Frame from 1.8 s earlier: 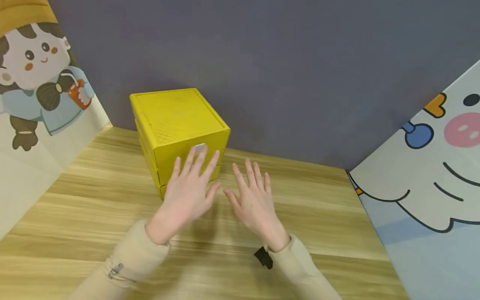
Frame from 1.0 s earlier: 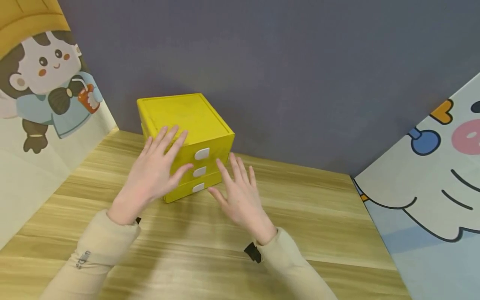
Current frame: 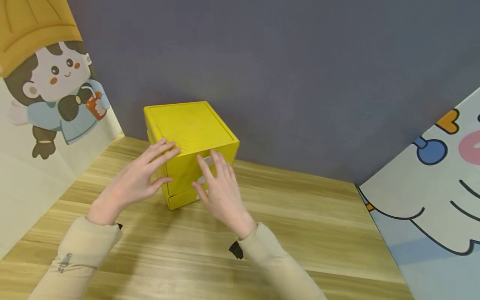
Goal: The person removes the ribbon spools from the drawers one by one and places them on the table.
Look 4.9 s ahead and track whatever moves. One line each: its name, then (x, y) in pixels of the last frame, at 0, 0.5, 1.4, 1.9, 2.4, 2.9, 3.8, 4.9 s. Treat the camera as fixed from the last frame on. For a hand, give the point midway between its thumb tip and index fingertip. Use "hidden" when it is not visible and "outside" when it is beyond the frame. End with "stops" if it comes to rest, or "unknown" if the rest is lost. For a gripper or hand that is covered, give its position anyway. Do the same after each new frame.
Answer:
yellow top drawer: (201, 163) (201, 163) (202, 164) (203, 166) (206, 169) (208, 173) (212, 179) (214, 185)
right hand: (196, 170) (198, 166) (205, 166) (207, 172) (212, 179) (217, 190) (222, 202) (227, 211)

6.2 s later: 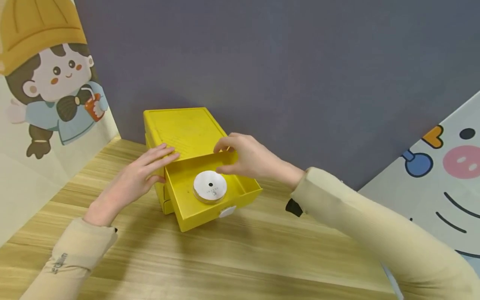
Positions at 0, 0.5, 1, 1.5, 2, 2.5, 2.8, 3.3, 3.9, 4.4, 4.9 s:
thin white ribbon spool: (211, 186) (211, 186) (211, 186) (207, 187) (208, 184) (242, 167) (274, 159) (288, 172) (287, 191) (283, 205) (280, 211)
right hand: (217, 162) (200, 175) (194, 191) (194, 196) (198, 191) (231, 172) (263, 162) (280, 173) (279, 193) (276, 205) (273, 212)

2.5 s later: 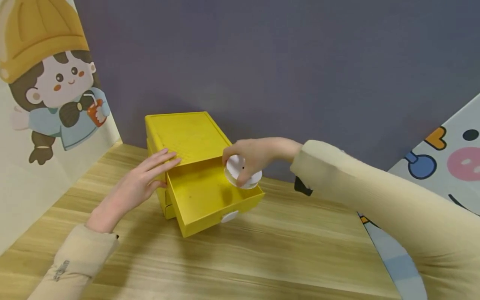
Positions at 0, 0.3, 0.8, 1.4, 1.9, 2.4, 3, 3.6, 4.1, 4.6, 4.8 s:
thin white ribbon spool: (243, 171) (274, 162) (289, 175) (288, 195) (285, 209) (282, 215) stops
right hand: (232, 176) (264, 165) (281, 177) (281, 196) (278, 208) (275, 216) (274, 219) (279, 201) (275, 197) (264, 206) (253, 215)

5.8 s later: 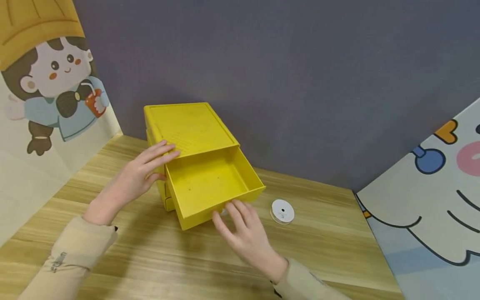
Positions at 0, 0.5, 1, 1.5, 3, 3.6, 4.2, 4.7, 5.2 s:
yellow top drawer: (214, 186) (212, 182) (210, 175) (206, 168) (201, 165) stops
right hand: (222, 218) (219, 208) (212, 195) (206, 182) (198, 166) (198, 167) (198, 181) stops

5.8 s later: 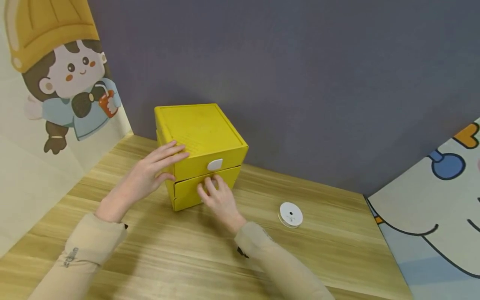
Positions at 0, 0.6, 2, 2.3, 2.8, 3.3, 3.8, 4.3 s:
yellow middle drawer: (206, 185) (210, 187) (217, 205) (218, 208) stops
right hand: (207, 185) (211, 198) (226, 233) (228, 241) (230, 247) (229, 250) (237, 245) (236, 225)

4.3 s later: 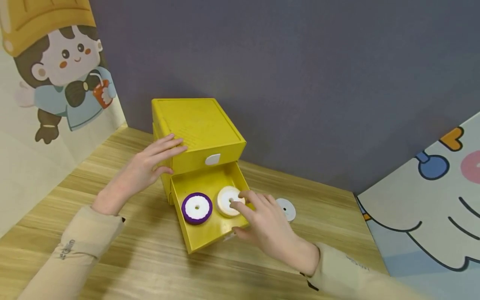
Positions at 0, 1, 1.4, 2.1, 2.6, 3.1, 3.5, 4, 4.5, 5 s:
purple ribbon spool: (197, 208) (197, 208) (197, 208) (194, 208) (205, 199) (271, 183) (299, 213) (292, 231) (287, 236) (285, 237)
right hand: (234, 220) (198, 214) (186, 214) (187, 215) (198, 203) (264, 187) (293, 217) (287, 236) (284, 241) (281, 242)

